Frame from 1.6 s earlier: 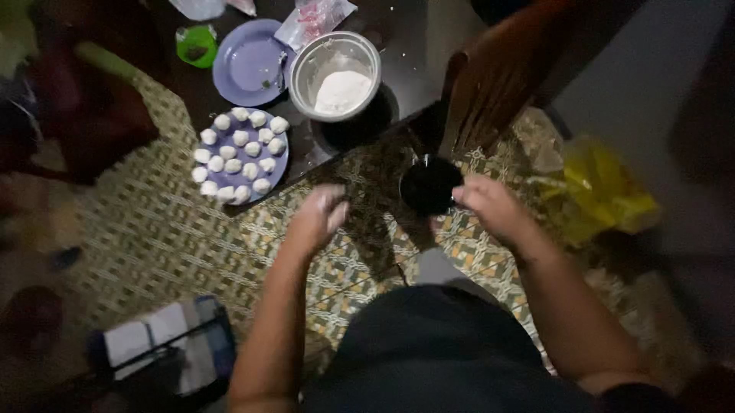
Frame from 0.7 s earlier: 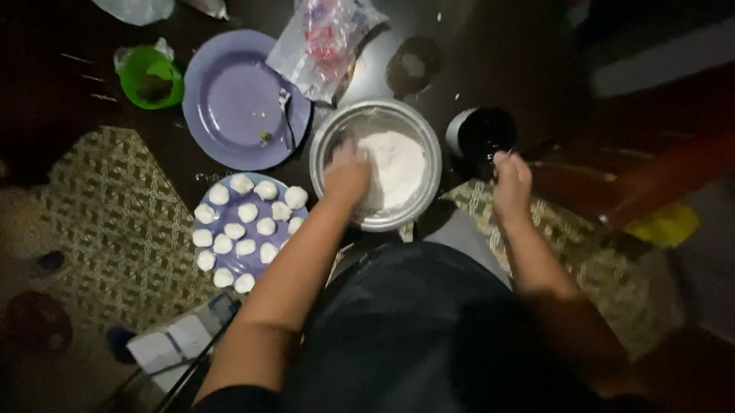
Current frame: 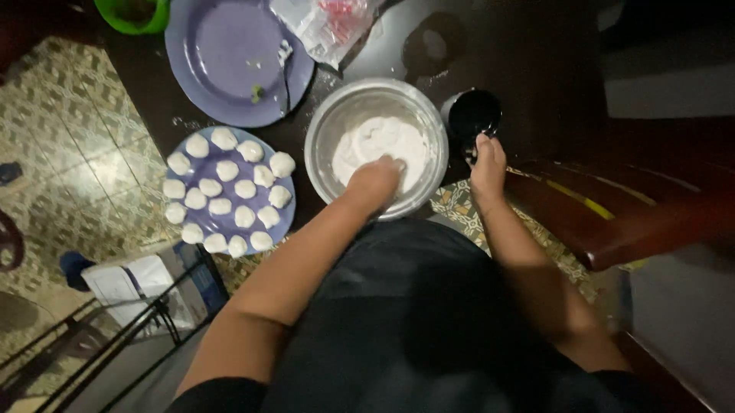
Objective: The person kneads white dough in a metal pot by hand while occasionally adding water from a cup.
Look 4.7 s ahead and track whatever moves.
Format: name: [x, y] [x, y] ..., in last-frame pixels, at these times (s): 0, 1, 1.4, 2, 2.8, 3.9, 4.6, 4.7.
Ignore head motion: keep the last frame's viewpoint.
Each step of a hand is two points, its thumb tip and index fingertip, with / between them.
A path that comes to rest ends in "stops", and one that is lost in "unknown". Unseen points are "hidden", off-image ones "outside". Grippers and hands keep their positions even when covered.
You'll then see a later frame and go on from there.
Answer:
white mug with black interior: [472, 117] [468, 99] stops
round metal pot: [376, 149] [370, 102] [373, 106] [375, 114] [378, 120] [378, 130] stops
white floury dough mixture: [380, 150] [369, 107] [381, 116] [380, 119] [379, 102] [381, 120] [389, 106] [386, 111]
left hand: [394, 176]/[398, 172] [412, 173]/[411, 150] [393, 157]/[394, 161] [401, 187]/[396, 175] [409, 172]/[411, 155] [402, 178]/[405, 171] [374, 154]/[374, 139] [375, 169]/[373, 157]
right hand: [484, 138]/[476, 148] [424, 158]/[440, 126] [431, 145]/[443, 121] [433, 150]/[442, 133] [430, 153]/[440, 139] [428, 155]/[438, 144] [431, 150]/[441, 140] [430, 150]/[441, 139]

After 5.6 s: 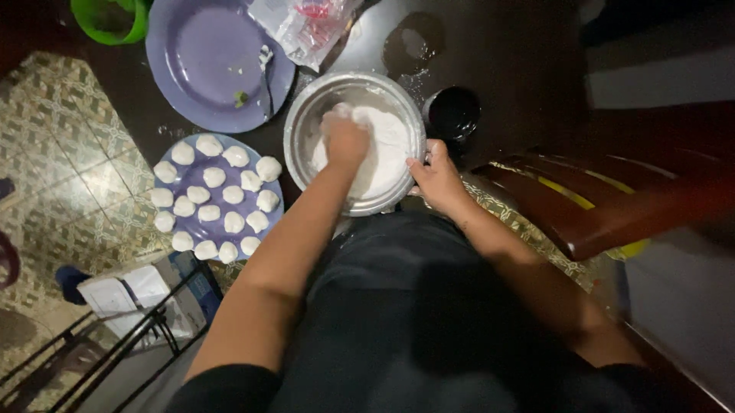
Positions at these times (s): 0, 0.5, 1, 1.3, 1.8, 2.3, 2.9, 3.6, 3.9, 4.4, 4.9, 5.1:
white mug with black interior: [452, 112] [452, 112] [452, 112] [452, 112] [452, 112] [452, 112] [452, 112] [472, 112] [495, 104] [444, 93] [421, 88] [417, 90]
round metal pot: [355, 143] [354, 145] [353, 145] [354, 143] [353, 143] [362, 139] [371, 130] stops
white floury dough mixture: [370, 149] [362, 148] [369, 154] [364, 148] [373, 148] [374, 140] [385, 132] [382, 131] [386, 134] [383, 138] [382, 150] [380, 152]
left hand: [364, 115]/[351, 109] [365, 181]/[370, 171] [373, 132]/[372, 119] [355, 172]/[353, 150] [363, 144]/[365, 123] [379, 145]/[386, 125] [381, 124]/[387, 107] [373, 160]/[374, 140] [376, 137]/[375, 136] [399, 120]/[399, 123] [402, 130]/[401, 121] [400, 118]/[398, 125]
right hand: [408, 161]/[418, 145] [409, 160]/[420, 145] [409, 160]/[420, 144] [409, 160]/[421, 145] [410, 160]/[422, 147] [415, 157]/[428, 144] [435, 163]/[441, 155] [481, 129]/[473, 136] [508, 128]/[502, 136] [461, 122]/[455, 113] [435, 123]/[446, 117] [429, 122]/[441, 120]

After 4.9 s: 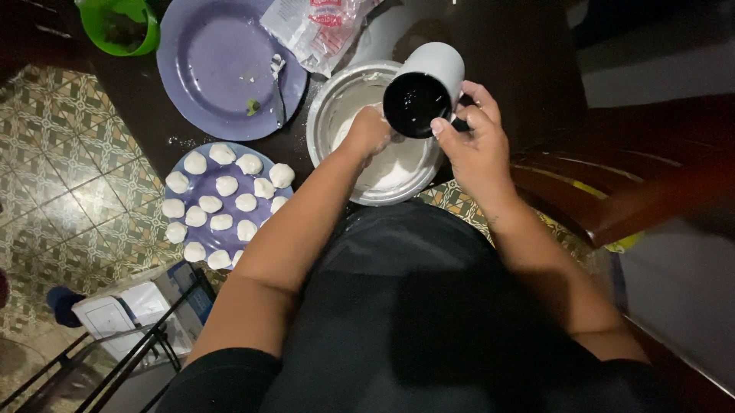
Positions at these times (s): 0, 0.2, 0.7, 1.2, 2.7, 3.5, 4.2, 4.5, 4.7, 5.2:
white mug with black interior: [423, 91] [419, 93] [427, 90] [423, 93] [467, 101] [451, 109] stops
round metal pot: [377, 133] [377, 133] [377, 133] [377, 133] [377, 133] [377, 133] [364, 154] [367, 154] [368, 152] [362, 150]
white floury dough mixture: [384, 156] [382, 158] [373, 140] [374, 148] [373, 145] [377, 154] [366, 163] [378, 165] [377, 162] [367, 161]
left hand: [403, 136]/[401, 127] [400, 124]/[398, 132] [397, 145]/[389, 132] [388, 141]/[387, 126] [414, 162]/[410, 131] [383, 131]/[369, 139] [403, 184]/[399, 162] [358, 158]/[363, 139] [377, 173]/[360, 164] [398, 157]/[380, 151]
right hand: [436, 125]/[446, 119] [430, 124]/[441, 123] [440, 124]/[449, 114] [429, 126]/[444, 122] [481, 120]/[472, 129] [425, 166]/[437, 148] [407, 191]/[421, 164] [406, 193]/[419, 169] [408, 190]/[417, 170] [400, 193]/[413, 169]

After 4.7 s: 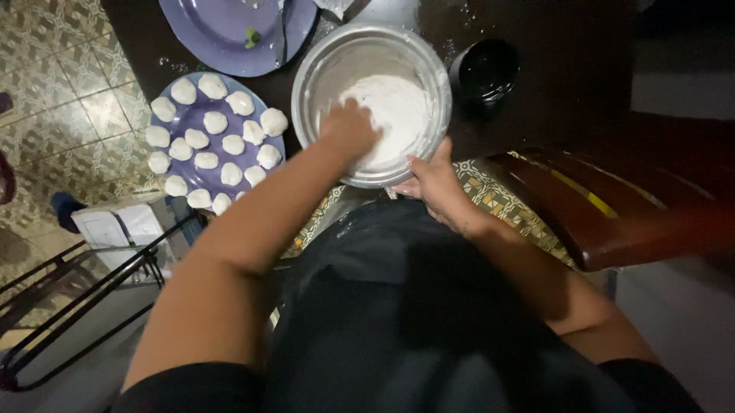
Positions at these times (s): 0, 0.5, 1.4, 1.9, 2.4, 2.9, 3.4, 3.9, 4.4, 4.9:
white mug with black interior: [485, 71] [485, 71] [479, 67] [491, 55] [430, 33] [402, 36] [496, 28] [494, 66] [492, 73] [492, 73]
left hand: [381, 130]/[364, 116] [408, 115]/[390, 105] [384, 90]/[359, 96] [388, 138]/[398, 95] [405, 93]/[384, 98] [403, 99]/[409, 82] [391, 109]/[379, 82] [377, 128]/[376, 118] [397, 87]/[370, 51] [368, 139]/[384, 113]
right hand: [412, 157]/[427, 134] [403, 159]/[423, 132] [491, 95]/[480, 98] [500, 81]/[500, 108] [438, 87]/[446, 77] [408, 94]/[428, 93] [508, 69]/[494, 71] [506, 91]/[493, 89] [418, 153]/[438, 119] [427, 133]/[439, 116]

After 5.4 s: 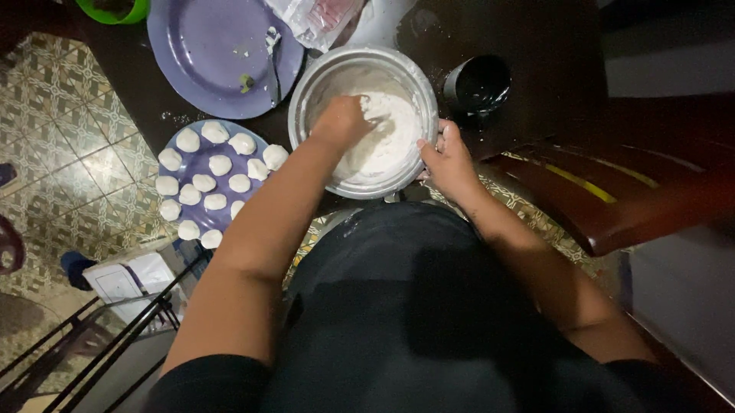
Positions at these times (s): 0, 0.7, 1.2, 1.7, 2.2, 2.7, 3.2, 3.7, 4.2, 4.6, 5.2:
white mug with black interior: [478, 86] [478, 86] [478, 86] [478, 86] [478, 86] [478, 86] [478, 86] [478, 86] [478, 86] [473, 82] [389, 68]
round metal pot: [363, 123] [365, 113] [360, 113] [359, 113] [358, 121] [357, 121] [354, 132] [356, 121] [353, 134] stops
white floury dough mixture: [376, 135] [375, 124] [368, 129] [374, 127] [373, 131] [370, 133] [364, 143] [372, 127] [365, 131] [374, 141] [367, 154]
left hand: [376, 122]/[366, 109] [373, 143]/[357, 115] [392, 127]/[383, 122] [371, 108]/[360, 115] [380, 116]/[361, 120] [390, 97]/[366, 88] [363, 166]/[364, 120] [372, 118]/[362, 105] [365, 147]/[329, 109] [373, 119]/[364, 103] [390, 127]/[392, 108]
right hand: [419, 142]/[427, 125] [419, 113]/[427, 93] [415, 118]/[423, 97] [413, 116]/[420, 94] [412, 113]/[418, 89] [409, 107]/[414, 85] [404, 110]/[408, 90] [411, 140]/[429, 113] [489, 131]/[483, 128] [488, 102]/[478, 125] [405, 118]/[423, 116]

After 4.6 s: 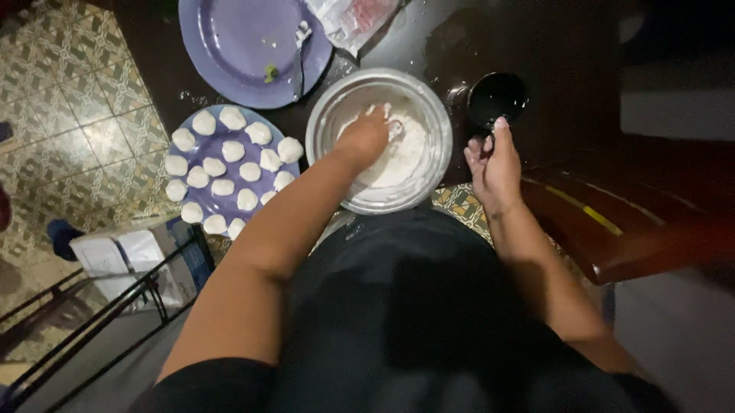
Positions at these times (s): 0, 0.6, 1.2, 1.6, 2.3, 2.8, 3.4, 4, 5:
white mug with black interior: [496, 101] [422, 80] [476, 79] [501, 110] [503, 104] stops
round metal pot: [379, 141] [379, 141] [379, 141] [379, 141] [379, 141] [370, 140] [366, 147] stops
white floury dough mixture: [385, 147] [378, 159] [378, 146] [382, 150] [386, 148] [379, 144] [370, 157] [376, 163] [379, 158]
left hand: [387, 125]/[379, 108] [404, 135]/[407, 117] [375, 170]/[372, 127] [387, 164]/[380, 147] [396, 169]/[370, 125] [382, 141]/[358, 142] [419, 139]/[397, 131] [366, 146]/[349, 136] [384, 136]/[362, 134]
right hand: [503, 121]/[491, 142] [425, 129]/[442, 129] [490, 110]/[477, 128] [513, 129]/[495, 151] [450, 155]/[467, 130] [430, 134]/[432, 123] [422, 130]/[427, 116] [421, 133]/[424, 120] [418, 126]/[420, 115]

